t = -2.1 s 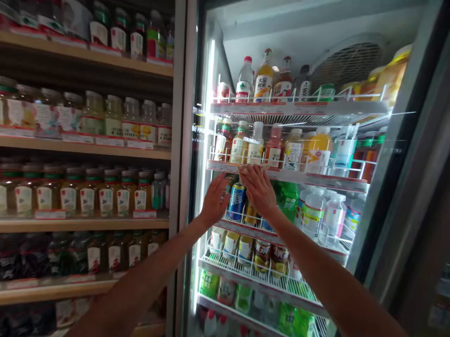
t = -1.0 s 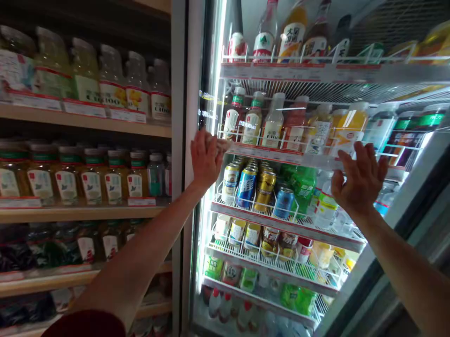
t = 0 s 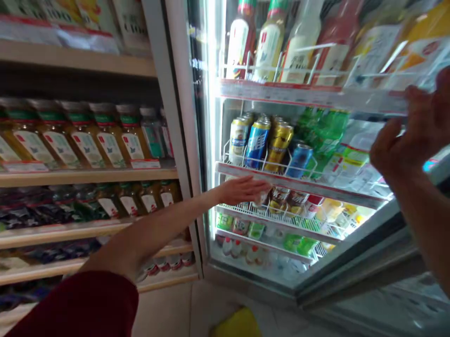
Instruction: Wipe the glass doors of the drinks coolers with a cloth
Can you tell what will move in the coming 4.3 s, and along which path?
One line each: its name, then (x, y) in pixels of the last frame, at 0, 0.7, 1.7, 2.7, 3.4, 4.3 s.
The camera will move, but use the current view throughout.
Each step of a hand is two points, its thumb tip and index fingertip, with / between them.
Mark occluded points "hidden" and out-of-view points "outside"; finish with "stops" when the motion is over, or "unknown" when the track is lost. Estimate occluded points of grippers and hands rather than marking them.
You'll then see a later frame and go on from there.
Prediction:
small beige cloth: (261, 196) (260, 137) (235, 102) (344, 147) (375, 82) (364, 29)
left hand: (252, 180)/(259, 172) (255, 152)/(269, 132) (242, 127)/(249, 99) (329, 134)/(365, 122) (302, 121)/(306, 79) (248, 101)/(238, 57)
right hand: (394, 118)/(410, 90) (391, 123)/(410, 83) (400, 121)/(404, 90) (407, 129)/(432, 92) (358, 113)/(358, 90) (333, 74)/(357, 9)

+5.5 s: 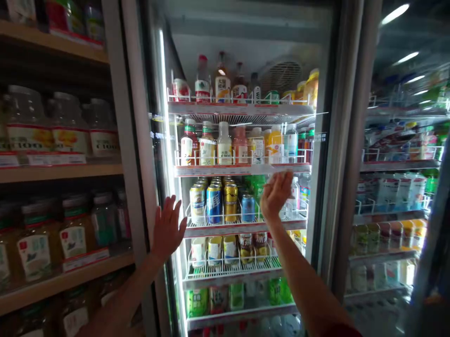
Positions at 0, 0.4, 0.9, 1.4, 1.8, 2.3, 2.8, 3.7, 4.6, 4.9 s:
small beige cloth: (277, 185) (302, 201) (281, 199) (211, 219) (211, 239) (251, 246) (304, 209) (262, 204) (178, 252) (168, 224)
left hand: (186, 217)/(182, 201) (204, 219)/(198, 204) (206, 227)/(199, 211) (186, 246)/(182, 229) (189, 254)/(187, 236) (226, 253)/(231, 234) (247, 244)/(254, 227) (217, 249)/(219, 231) (169, 256)/(164, 237) (159, 259)/(153, 239)
right hand: (263, 187)/(272, 173) (287, 202)/(299, 190) (271, 205)/(280, 193) (216, 232)/(206, 222) (217, 247)/(205, 240) (255, 246)/(244, 239) (293, 221)/(293, 208) (256, 226)/(250, 214) (184, 254)/(172, 250) (174, 248)/(162, 241)

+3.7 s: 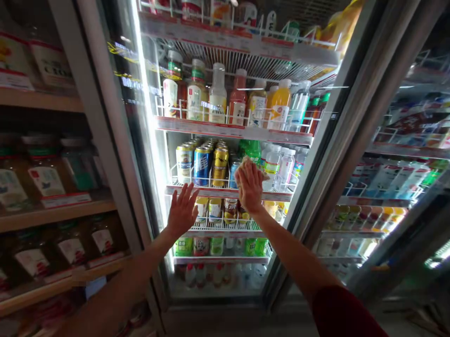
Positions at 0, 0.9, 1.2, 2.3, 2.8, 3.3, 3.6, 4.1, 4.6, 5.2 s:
small beige cloth: (250, 171) (156, 205) (146, 177) (222, 184) (250, 178) (237, 204) (226, 185) (188, 198) (174, 243) (267, 247)
left hand: (196, 208)/(199, 191) (148, 208)/(140, 189) (137, 208)/(128, 190) (181, 193)/(173, 176) (182, 192)/(170, 177) (183, 192)/(170, 177) (180, 194)/(173, 180) (167, 217)/(158, 209) (171, 234)/(164, 225) (192, 245)/(186, 242)
right hand: (239, 193)/(234, 180) (162, 208)/(149, 202) (152, 201)/(139, 192) (220, 200)/(213, 188) (245, 193)/(243, 181) (239, 216)/(230, 208) (222, 203)/(216, 192) (185, 217)/(179, 206) (183, 245)/(175, 239) (257, 241)/(265, 234)

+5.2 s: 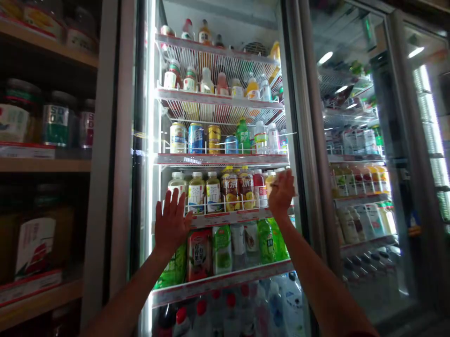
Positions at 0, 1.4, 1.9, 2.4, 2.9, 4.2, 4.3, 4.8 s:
small beige cloth: (283, 184) (243, 232) (214, 263) (209, 247) (187, 229) (227, 278) (244, 274) (266, 258)
left hand: (190, 212)/(183, 193) (183, 273)/(185, 249) (190, 281)/(187, 258) (171, 295)/(171, 270) (148, 311)/(149, 284) (209, 310)/(212, 285) (202, 313)/(204, 288) (186, 327)/(187, 300)
right hand: (269, 185)/(275, 171) (236, 243)/(238, 224) (224, 271)/(214, 259) (204, 262)/(195, 247) (182, 262)/(173, 246) (238, 286)/(231, 272) (243, 284)/(237, 270) (255, 273)/(256, 257)

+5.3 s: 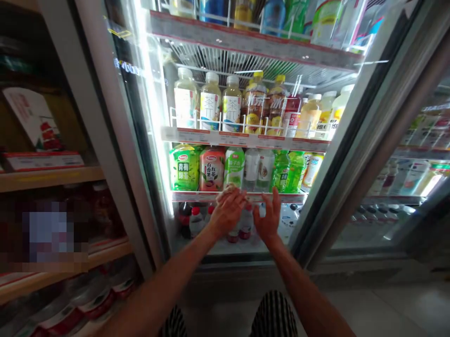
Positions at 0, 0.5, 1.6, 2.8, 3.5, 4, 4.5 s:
small beige cloth: (229, 196) (235, 218) (221, 224) (242, 189) (295, 180) (249, 189) (276, 173)
left hand: (239, 210)/(248, 200) (223, 220)/(236, 220) (212, 220)/(227, 221) (238, 199)/(246, 185) (218, 199)/(221, 182) unknown
right hand: (258, 206)/(262, 193) (262, 206)/(264, 192) (263, 215)/(262, 200) (244, 212)/(244, 196) (279, 192)/(284, 177) (240, 202)/(236, 192) (261, 189)/(265, 174)

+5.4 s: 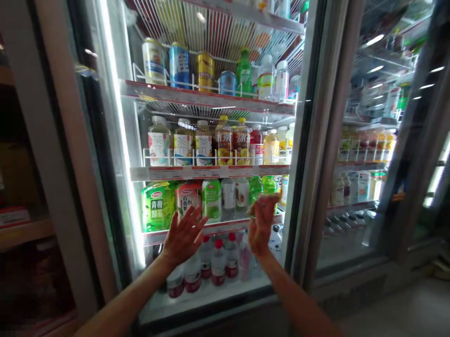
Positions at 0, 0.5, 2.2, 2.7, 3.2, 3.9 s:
small beige cloth: (265, 204) (225, 223) (229, 229) (254, 219) outside (270, 219)
right hand: (258, 221)/(261, 206) (239, 235)/(232, 220) (233, 249)/(224, 231) (254, 228)/(248, 226) outside (256, 231)/(251, 218)

